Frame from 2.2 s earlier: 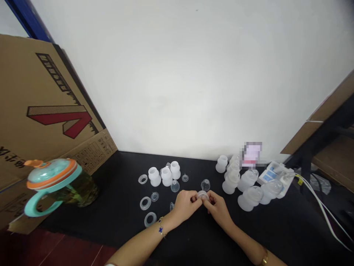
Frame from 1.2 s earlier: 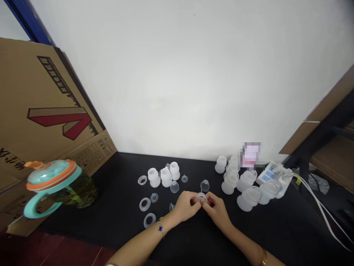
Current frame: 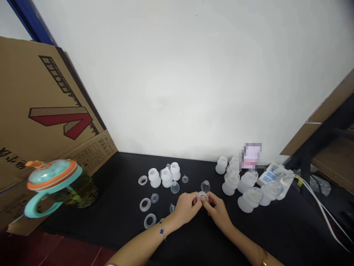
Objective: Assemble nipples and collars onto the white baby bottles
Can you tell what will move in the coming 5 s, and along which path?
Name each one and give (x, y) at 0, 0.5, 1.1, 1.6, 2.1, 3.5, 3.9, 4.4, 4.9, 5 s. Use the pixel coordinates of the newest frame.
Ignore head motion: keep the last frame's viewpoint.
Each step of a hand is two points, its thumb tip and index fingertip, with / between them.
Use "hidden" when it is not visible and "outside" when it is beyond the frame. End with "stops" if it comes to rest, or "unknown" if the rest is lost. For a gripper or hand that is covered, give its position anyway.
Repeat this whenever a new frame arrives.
right hand: (202, 197)/(204, 205) (201, 197)/(199, 196) (202, 196)/(199, 199) (202, 196)/(199, 198) (201, 197)/(199, 197) (201, 198)/(203, 204) stops

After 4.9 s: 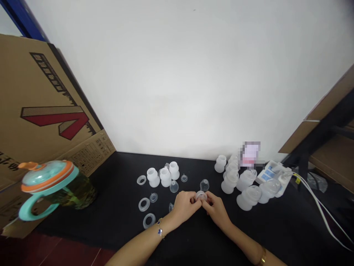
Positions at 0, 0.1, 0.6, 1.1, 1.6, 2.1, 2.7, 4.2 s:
left hand: (199, 199)/(194, 207) (199, 199)/(194, 207) (199, 199)/(193, 207) (199, 198)/(194, 205) (198, 196)/(194, 204) (198, 194)/(195, 199) (198, 195)/(194, 203) (198, 196)/(194, 204)
right hand: (200, 197)/(202, 204) (200, 197)/(202, 204) (201, 198)/(203, 205) (200, 196)/(201, 203) (201, 196)/(199, 190) (200, 195)/(199, 193) (200, 196)/(198, 194) (199, 197)/(200, 200)

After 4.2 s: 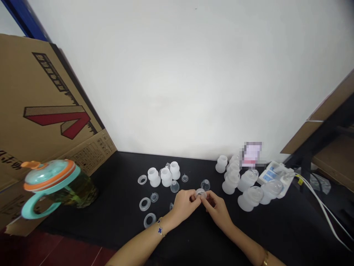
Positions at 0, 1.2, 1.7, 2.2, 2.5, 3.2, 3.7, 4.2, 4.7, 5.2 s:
left hand: (199, 197)/(195, 205) (198, 196)/(193, 206) (198, 196)/(194, 205) (196, 195)/(196, 200) (198, 195)/(198, 198) (200, 194)/(198, 202) (200, 194)/(197, 203) (199, 197)/(196, 205) stops

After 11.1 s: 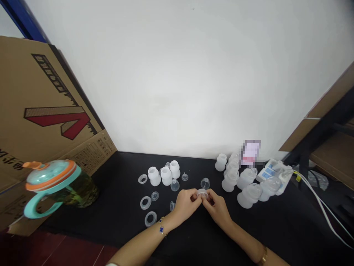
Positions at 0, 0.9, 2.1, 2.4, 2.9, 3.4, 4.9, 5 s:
left hand: (200, 196)/(195, 203) (199, 196)/(195, 203) (199, 192)/(199, 197) (198, 194)/(196, 198) (198, 194)/(195, 200) (199, 194)/(195, 201) (199, 189)/(203, 188) (198, 189)/(203, 186)
right hand: (202, 196)/(204, 201) (201, 196)/(202, 200) (202, 193)/(199, 189) (202, 194)/(200, 191) (202, 194)/(201, 195) (203, 194)/(201, 197) (203, 196)/(201, 188) (204, 195)/(200, 188)

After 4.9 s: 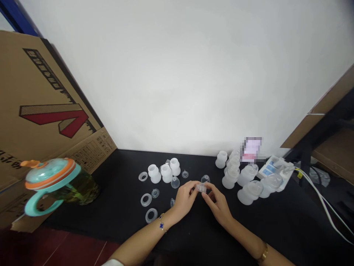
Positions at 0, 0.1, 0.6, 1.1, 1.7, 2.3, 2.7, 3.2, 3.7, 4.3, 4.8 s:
left hand: (199, 186)/(203, 185) (199, 186)/(203, 183) (198, 184)/(199, 179) (203, 189)/(202, 189) (203, 189)/(203, 186) (202, 191)/(201, 190) (203, 190)/(203, 187) (203, 192)/(201, 190) (203, 189)/(203, 188) (200, 185)/(202, 185) (204, 192)/(204, 187)
right hand: (203, 193)/(201, 186) (204, 193)/(201, 185) (203, 194)/(200, 186) (204, 192)/(202, 185) (204, 191)/(202, 186) (203, 193)/(202, 191) (204, 191)/(203, 190) (204, 193)/(203, 194) (206, 191)/(205, 191) (202, 195)/(201, 187) (204, 193)/(203, 191)

